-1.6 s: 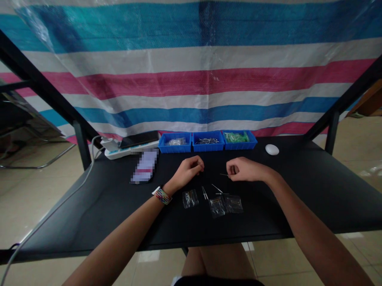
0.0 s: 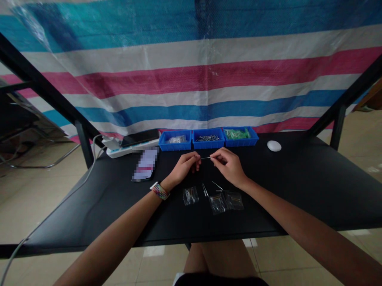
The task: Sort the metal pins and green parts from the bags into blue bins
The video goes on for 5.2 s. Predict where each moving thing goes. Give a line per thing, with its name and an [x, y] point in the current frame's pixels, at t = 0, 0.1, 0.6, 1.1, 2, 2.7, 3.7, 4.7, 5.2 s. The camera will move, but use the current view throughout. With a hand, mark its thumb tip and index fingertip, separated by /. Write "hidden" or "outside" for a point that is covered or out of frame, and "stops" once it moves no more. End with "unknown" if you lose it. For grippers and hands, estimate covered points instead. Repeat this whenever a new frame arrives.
thin metal pin: [205, 158] [206, 158] [206, 160] [206, 160] [206, 160] [217, 140] hidden hidden hidden
thin metal pin: [217, 185] [217, 185] [217, 185] [217, 185] [217, 185] [217, 185] [207, 172] [208, 162] [206, 161]
left hand: [201, 156]/[200, 163] [202, 157]/[200, 163] [202, 160]/[198, 162] [201, 159]/[200, 162] [202, 162]/[199, 163] [201, 161]/[202, 161] [204, 162]/[205, 171] [206, 163]/[202, 163] [202, 157]/[201, 166]
right hand: [212, 158]/[211, 159] [212, 158]/[211, 159] [212, 157]/[213, 160] [211, 158]/[213, 162] [209, 161]/[212, 158] [223, 143]/[221, 139] [210, 175]/[214, 175] [211, 159]/[214, 166] [210, 162]/[214, 161]

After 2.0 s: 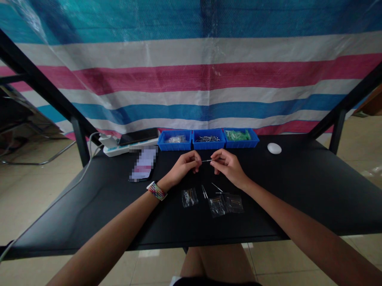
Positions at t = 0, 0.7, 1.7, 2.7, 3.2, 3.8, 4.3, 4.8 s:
thin metal pin: [207, 161] [217, 141] hidden hidden hidden hidden hidden hidden
thin metal pin: [217, 188] [217, 188] [207, 174] [209, 163] stops
left hand: [203, 163]/[199, 164] [202, 163]/[203, 162] [204, 164]/[204, 172] [206, 165]/[202, 164] [202, 158]/[201, 168] [206, 164]/[202, 166] [206, 165]/[201, 162] [204, 161]/[201, 168]
right hand: [210, 162]/[213, 159] [224, 144]/[222, 140] [210, 177]/[214, 177] [212, 161]/[214, 167] [211, 163]/[215, 163] [214, 158]/[215, 160] [210, 165]/[214, 164] [210, 166]/[214, 164]

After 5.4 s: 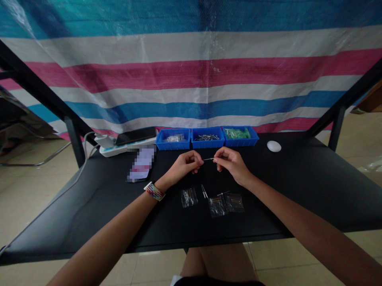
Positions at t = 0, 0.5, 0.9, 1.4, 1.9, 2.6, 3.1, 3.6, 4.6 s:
thin metal pin: [209, 159] [218, 145] hidden hidden hidden hidden hidden hidden hidden
thin metal pin: [205, 191] [205, 191] [205, 190] [202, 184] [205, 169] [205, 165] [207, 161] stops
left hand: [205, 162]/[201, 163] [201, 158]/[202, 161] [200, 158]/[201, 157] [201, 159]/[202, 157] [203, 164]/[201, 171] [203, 163]/[200, 168] [206, 162]/[200, 164] [202, 156]/[198, 159] [204, 162]/[200, 164]
right hand: [212, 159]/[216, 158] [220, 148]/[218, 146] [202, 199]/[208, 192] [206, 187]/[209, 185] [207, 170]/[209, 169] [208, 166]/[209, 166] [211, 159]/[211, 164] [212, 160]/[214, 164] [212, 157]/[212, 163]

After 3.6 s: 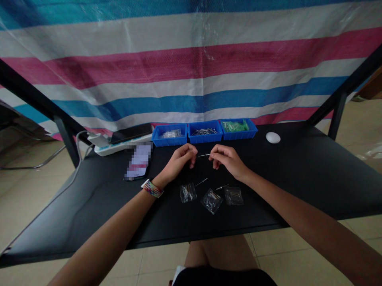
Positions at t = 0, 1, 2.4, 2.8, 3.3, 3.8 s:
thin metal pin: [202, 182] [202, 182] [202, 181] [205, 161] [206, 154] [205, 154]
left hand: [199, 151]/[196, 154] [201, 157]/[197, 159] [199, 153]/[195, 156] [199, 151]/[196, 164] [202, 155]/[197, 159] [203, 156]/[197, 154]
right hand: [210, 155]/[211, 158] [210, 151]/[210, 157] [210, 177]/[210, 179] [210, 162]/[211, 163] [211, 155]/[212, 154] [207, 151]/[210, 157]

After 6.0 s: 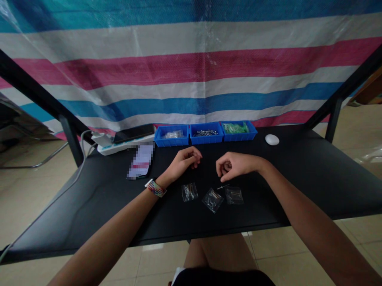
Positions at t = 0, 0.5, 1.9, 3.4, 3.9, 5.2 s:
thin metal pin: [223, 187] [213, 176] [206, 157] [206, 154] [212, 141] hidden
small clear bag of metal parts: [190, 191] [190, 191] [190, 191] [190, 191] [190, 191] [203, 159]
right hand: [221, 183]/[220, 179] [212, 178]/[211, 177] [209, 153]/[212, 158] [212, 149]/[212, 153] [215, 140]/[218, 141] [202, 163]/[207, 158]

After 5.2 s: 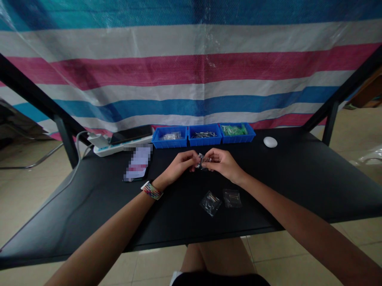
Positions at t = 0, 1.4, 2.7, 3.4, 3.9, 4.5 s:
small clear bag of metal parts: [211, 203] [211, 203] [211, 203] [209, 194] [203, 159] [202, 157]
right hand: [200, 166]/[205, 161] [209, 156]/[203, 150] [193, 140]/[187, 134] [208, 188]/[208, 188] [205, 154]/[207, 151] [204, 157]/[207, 157]

